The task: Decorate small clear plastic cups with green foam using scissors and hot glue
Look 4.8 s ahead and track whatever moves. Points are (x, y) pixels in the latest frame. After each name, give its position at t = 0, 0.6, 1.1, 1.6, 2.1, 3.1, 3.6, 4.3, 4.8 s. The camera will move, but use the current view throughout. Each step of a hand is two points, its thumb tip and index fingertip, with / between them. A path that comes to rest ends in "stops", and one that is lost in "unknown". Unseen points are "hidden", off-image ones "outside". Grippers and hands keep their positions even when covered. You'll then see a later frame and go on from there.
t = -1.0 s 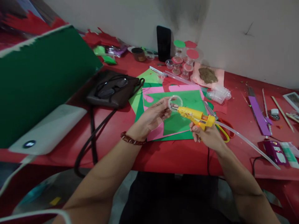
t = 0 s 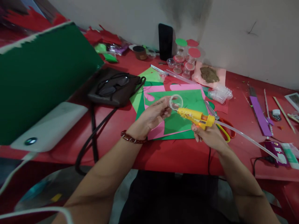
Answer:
small clear plastic cup: (176, 103) (178, 110) (178, 111) (178, 111) (179, 111) (174, 120) (173, 125) stops
yellow hot glue gun: (197, 118) (201, 115) (199, 117) (200, 116) (203, 114) (218, 104) (216, 104) (215, 105) (237, 113)
left hand: (172, 97)/(175, 99) (176, 99)/(174, 110) (177, 101)/(175, 111) (177, 100)/(174, 112) (178, 101)/(178, 111) (174, 124)/(173, 116) (173, 127)/(176, 122) (175, 128)/(175, 124) (175, 129)/(176, 124)
right hand: (189, 125)/(194, 134) (193, 122)/(193, 127) (190, 124)/(196, 132) (191, 123)/(195, 131) (193, 119)/(196, 127) (220, 101)/(213, 111) (219, 101)/(211, 111) (205, 103)/(207, 111) (227, 120)/(233, 121)

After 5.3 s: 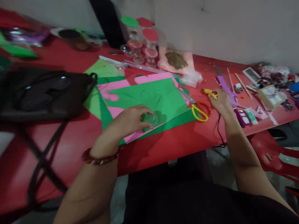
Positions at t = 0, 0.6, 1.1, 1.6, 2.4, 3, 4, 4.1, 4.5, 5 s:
left hand: (155, 124)/(155, 117) (121, 91)/(122, 93) (135, 96)/(137, 97) (133, 98)/(156, 92) (142, 105)/(142, 98) (140, 101)/(142, 98) (168, 113)/(169, 99) (168, 113)/(168, 100) (168, 113)/(169, 100) (170, 114)/(169, 100)
right hand: (209, 96)/(209, 94) (150, 120)/(143, 119) (148, 121)/(153, 125) (153, 123)/(147, 121) (149, 121)/(151, 110) (149, 116)/(150, 107) (179, 94)/(174, 96) (180, 94)/(174, 96) (177, 96)/(172, 99) (178, 95)/(173, 98)

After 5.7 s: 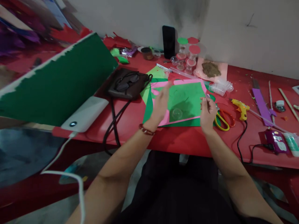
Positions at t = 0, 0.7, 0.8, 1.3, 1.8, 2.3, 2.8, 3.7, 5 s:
small clear plastic cup: (177, 114) (176, 114) (176, 113) (169, 109) (169, 92) (172, 105) (175, 107) (177, 115) (168, 114)
green foam sheet: (184, 101) (184, 101) (184, 103) (178, 98) (180, 85) (177, 93) (183, 94) (184, 99) (180, 102)
scissors with yellow and red handles: (220, 116) (220, 116) (220, 116) (220, 116) (219, 115) (219, 140) (192, 138) (191, 137) (206, 138)
left hand: (168, 92)/(173, 87) (165, 118)/(164, 115) (171, 115)/(168, 112) (174, 108)/(165, 103) (170, 91)/(163, 90) (172, 99)/(168, 99) (175, 102)/(171, 102) (176, 112)/(169, 115) (170, 110)/(163, 108)
right hand: (205, 98)/(200, 100) (177, 115)/(175, 108) (178, 112)/(177, 106) (195, 112)/(194, 103) (222, 120)/(223, 112) (219, 148)/(215, 146) (187, 146)/(188, 141) (185, 136)/(187, 138) (208, 138)/(201, 147)

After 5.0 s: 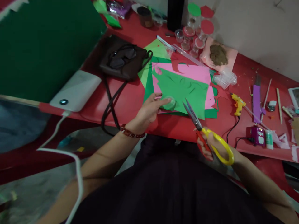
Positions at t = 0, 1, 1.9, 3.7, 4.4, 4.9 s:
small clear plastic cup: (169, 103) (170, 105) (169, 104) (163, 96) (158, 81) (168, 87)
green foam sheet: (183, 93) (184, 96) (185, 96) (183, 97) (190, 96) (190, 96)
scissors with yellow and red handles: (204, 132) (192, 125) (188, 120) (186, 104) (190, 92) (205, 108)
left hand: (171, 99)/(164, 95) (170, 100)/(161, 99) (167, 100)/(165, 96) (162, 93)/(158, 78) (158, 81)/(150, 69) (170, 89)/(162, 76)
right hand: (207, 133)/(197, 138) (191, 125)/(187, 128) (189, 119)/(186, 123) (184, 110)/(186, 107) (188, 92)/(188, 95) (198, 109)/(203, 102)

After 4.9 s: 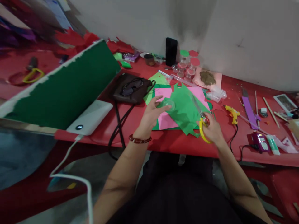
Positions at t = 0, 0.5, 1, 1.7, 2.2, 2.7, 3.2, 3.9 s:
small clear plastic cup: (169, 105) (182, 106) (189, 104) (185, 109) (183, 108) (188, 106) (187, 107) (185, 106)
scissors with yellow and red handles: (203, 118) (206, 122) (212, 122) stops
left hand: (171, 106)/(164, 97) (182, 106)/(174, 104) (190, 108)/(187, 101) (185, 99)/(182, 106) (185, 101)/(179, 106) (189, 108)/(187, 103) (188, 108)/(185, 103) (189, 110)/(183, 104)
right hand: (197, 121)/(200, 114) (200, 118)/(202, 109) (188, 107)/(189, 103) (190, 110)/(183, 108) (189, 112)/(186, 98) (184, 109)/(188, 107) stops

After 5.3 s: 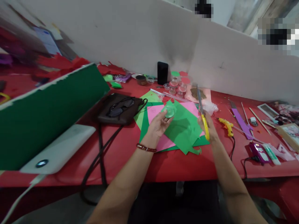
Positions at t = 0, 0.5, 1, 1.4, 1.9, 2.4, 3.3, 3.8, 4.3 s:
small clear plastic cup: (169, 112) (172, 114) (175, 116) (175, 115) (174, 115) (170, 114) (175, 115) stops
scissors with yellow and red handles: (203, 116) (194, 128) (193, 129) stops
left hand: (168, 109)/(166, 110) (171, 112)/(169, 112) (175, 114)/(171, 115) (175, 113)/(172, 115) (173, 113)/(170, 115) (170, 112)/(167, 113) (175, 114)/(172, 114) stops
right hand: (196, 119)/(197, 111) (188, 133)/(187, 130) (187, 131)/(186, 132) (186, 131)/(186, 132) (185, 130)/(187, 131) (185, 133)/(185, 133) (186, 133)/(186, 131) (191, 131)/(186, 131) (189, 130)/(186, 132)

